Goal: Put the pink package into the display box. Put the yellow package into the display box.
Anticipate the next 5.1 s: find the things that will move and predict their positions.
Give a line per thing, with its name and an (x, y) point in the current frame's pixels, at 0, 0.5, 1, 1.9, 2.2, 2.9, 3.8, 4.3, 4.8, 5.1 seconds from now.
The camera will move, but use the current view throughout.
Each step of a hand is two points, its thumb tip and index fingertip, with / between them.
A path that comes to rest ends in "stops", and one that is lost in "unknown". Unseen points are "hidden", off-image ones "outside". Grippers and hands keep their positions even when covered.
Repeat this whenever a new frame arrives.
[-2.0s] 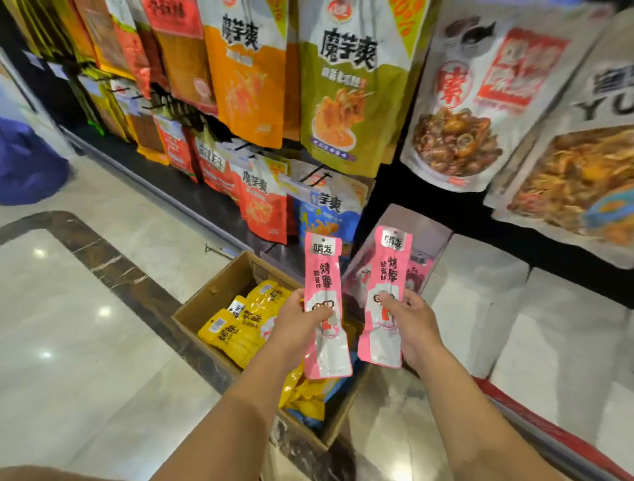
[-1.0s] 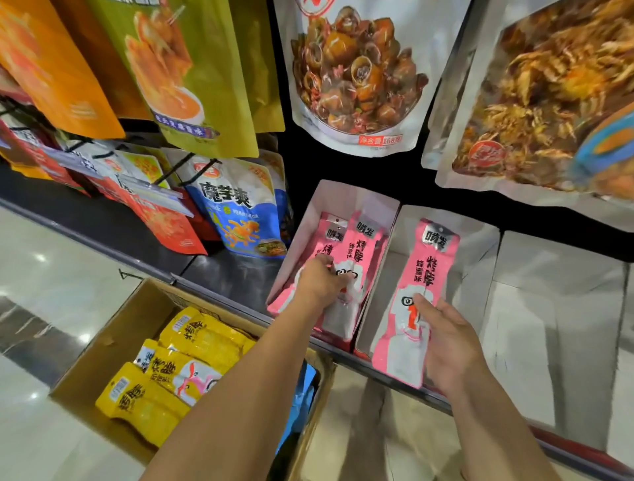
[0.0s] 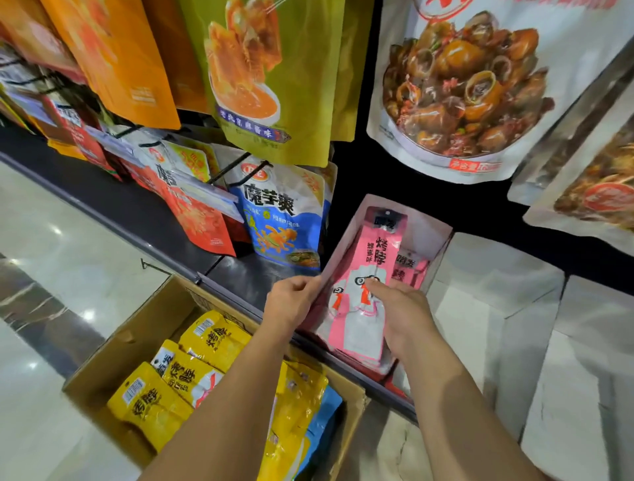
pink snack packet: (367, 288) (349, 282) stops
yellow snack packet: (201, 384) (201, 384) (201, 384) (209, 396) (214, 394) (136, 402) (430, 386) (491, 348) (482, 358) (478, 343)
yellow snack packet: hidden hidden hidden (227, 356) (238, 360) (254, 369) (580, 464) outside (633, 412) (621, 411)
left hand: (321, 278)/(324, 291) (321, 276)/(322, 289) (282, 296)/(273, 293) (210, 401)/(145, 403) (193, 409)/(148, 397) (133, 392)/(137, 369) (446, 392)/(443, 382) (499, 344)/(493, 352) (489, 357)/(473, 362) (485, 350)/(459, 333)
right hand: (362, 284)/(364, 283) (347, 281)/(366, 284) (336, 293)/(348, 272) (220, 380)/(242, 349) (234, 371)/(252, 336) (252, 364)/(264, 331) (580, 454)/(542, 422) outside/(616, 400) (631, 406)/(611, 381) (618, 403)/(601, 380)

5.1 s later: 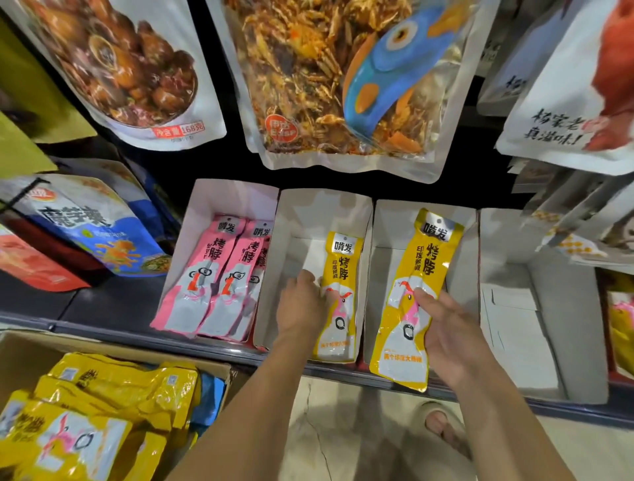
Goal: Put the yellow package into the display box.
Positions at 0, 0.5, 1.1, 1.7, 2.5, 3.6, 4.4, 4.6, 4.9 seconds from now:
yellow snack packet: (416, 298) (346, 288) (297, 289) (295, 283) stops
yellow snack packet: (59, 438) (59, 438) (59, 438) (59, 438) (59, 438) (48, 434) outside (58, 409) (166, 357)
yellow snack packet: hidden hidden hidden hidden (60, 416) (94, 394) (132, 376) (168, 373) (285, 343)
left hand: (334, 288)/(316, 282) (266, 275)/(264, 269) (268, 276)/(267, 271) (262, 284)/(255, 268) (29, 469)/(7, 458) (68, 429)/(9, 444) (4, 441)/outside (65, 416)/(37, 392) (173, 364)/(150, 328)
right hand: (414, 293)/(405, 279) (345, 287)/(337, 276) (292, 280)/(315, 279) (295, 289)/(313, 273) (104, 414)/(126, 364) (103, 394)/(123, 362) (143, 360)/(158, 323) (133, 361)/(183, 342) (283, 332)/(276, 322)

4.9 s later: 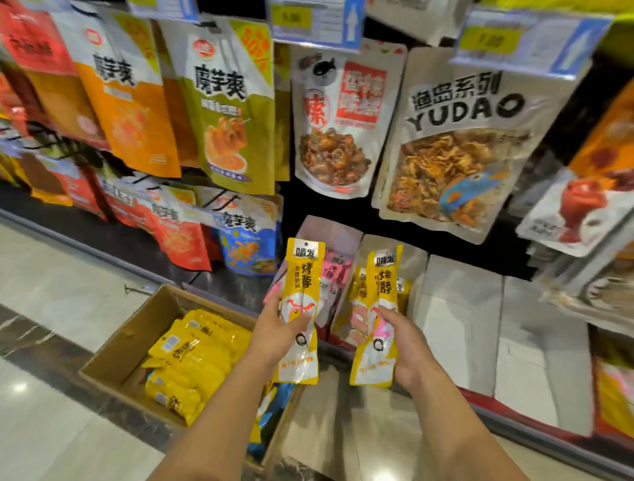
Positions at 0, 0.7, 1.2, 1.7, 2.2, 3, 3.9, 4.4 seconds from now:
yellow snack packet: (300, 311) (381, 304) (392, 316) stops
yellow snack packet: (378, 315) (463, 327) (462, 327) (444, 319) (378, 303) (358, 308) stops
left hand: (312, 312)/(298, 291) (381, 310)/(384, 309) (393, 318)/(388, 316) (378, 295)/(371, 287) (343, 292)/(345, 286) (346, 298)/(343, 286) (211, 374)/(203, 349) (204, 362)/(168, 363)
right hand: (375, 311)/(365, 309) (467, 319)/(457, 316) (468, 315)/(461, 313) (450, 310)/(444, 304) (378, 299)/(377, 294) (355, 299)/(376, 295) (250, 356)/(261, 322) (216, 356)/(230, 325)

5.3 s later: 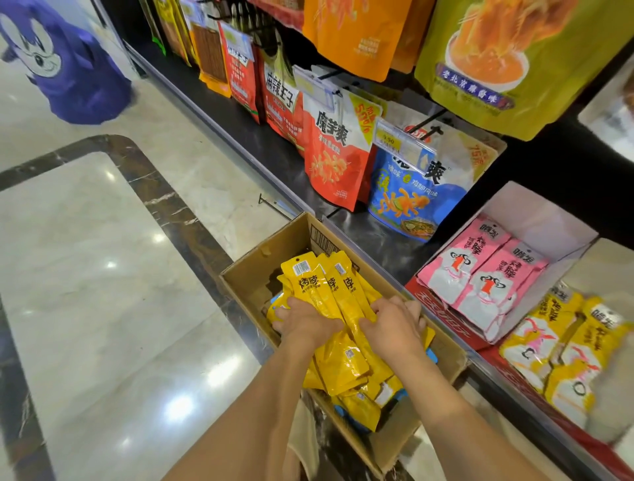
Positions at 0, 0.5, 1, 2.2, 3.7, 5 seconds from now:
yellow snack packet: (324, 319) (317, 311) (362, 285) (589, 378) (587, 362) (586, 357)
yellow snack packet: (359, 307) (387, 336) (449, 328) outside outside (540, 327)
left hand: (342, 319)/(293, 302) (331, 321)/(306, 312) (359, 305)/(362, 294) (610, 383)/(595, 374) (607, 369)/(573, 335) (542, 299)/(541, 296)
right hand: (359, 314)/(371, 302) (394, 328)/(396, 329) (478, 326)/(459, 304) outside outside (555, 320)/(570, 344)

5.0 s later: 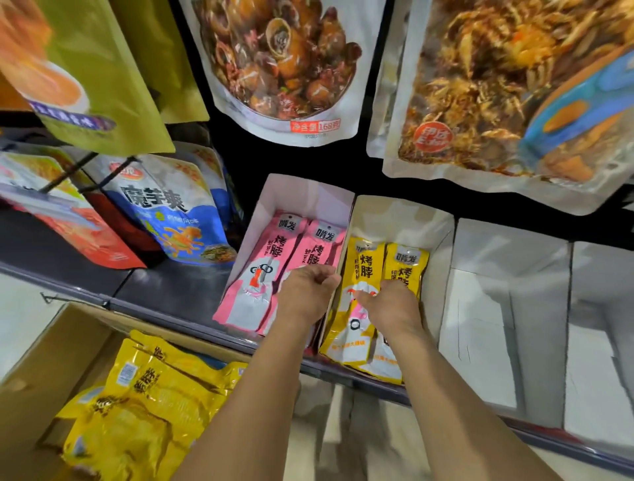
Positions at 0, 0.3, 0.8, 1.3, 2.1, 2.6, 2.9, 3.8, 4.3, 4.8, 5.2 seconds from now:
yellow snack packet: hidden hidden hidden (95, 463) (128, 433) (54, 435) (67, 442) (332, 339) (397, 308) (405, 315) (405, 309)
yellow snack packet: hidden hidden hidden (139, 411) (165, 392) (159, 397) (196, 417) (447, 372) (484, 343) (476, 339) (429, 326)
left hand: (336, 276)/(337, 273) (322, 293)/(312, 272) (181, 417)/(166, 385) (107, 452)/(72, 446) (130, 427)/(104, 433) (44, 452)/(47, 448) (84, 408)/(76, 416) (339, 338)/(342, 336) (408, 294)/(392, 304) (410, 308)/(392, 312) (334, 271)/(324, 260)
right hand: (356, 289)/(373, 306) (349, 303)/(376, 279) (243, 394)/(257, 335) (155, 425)/(175, 371) (187, 417)/(182, 372) (178, 421)/(172, 351) (148, 447)/(199, 341) (450, 348)/(434, 337) (488, 326)/(473, 316) (479, 321)/(469, 309) (429, 312)/(419, 302)

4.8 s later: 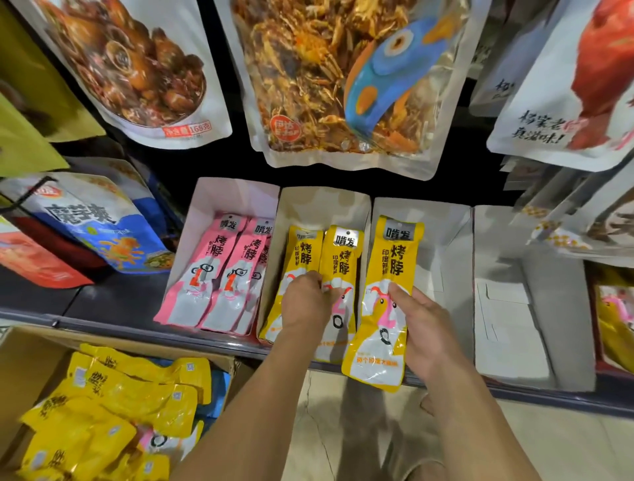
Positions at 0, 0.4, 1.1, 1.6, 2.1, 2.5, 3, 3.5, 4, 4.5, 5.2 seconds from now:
yellow snack packet: (383, 303) (341, 297) (288, 285) (289, 291) stops
yellow snack packet: hidden hidden hidden hidden hidden hidden (57, 437) (67, 439) (53, 454) outside (17, 442)
yellow snack packet: hidden hidden hidden hidden hidden (124, 382) (124, 382) (136, 376) (122, 376) (142, 393) (179, 349)
left hand: (339, 286)/(324, 292) (260, 260)/(254, 252) (266, 270)/(267, 267) (251, 276)/(249, 262) (154, 398)/(148, 374) (62, 464)/(37, 456) (105, 427)/(57, 441) (92, 438)/(36, 438) (47, 457)/(55, 456) outside (18, 441)/(50, 453)
right hand: (387, 287)/(381, 278) (342, 285)/(337, 278) (281, 274)/(296, 273) (279, 285)/(305, 269) (189, 386)/(212, 335) (99, 439)/(117, 383) (109, 425)/(118, 376) (145, 412)/(131, 377) (123, 417)/(138, 356) (116, 446)/(159, 358) (172, 357)/(156, 360)

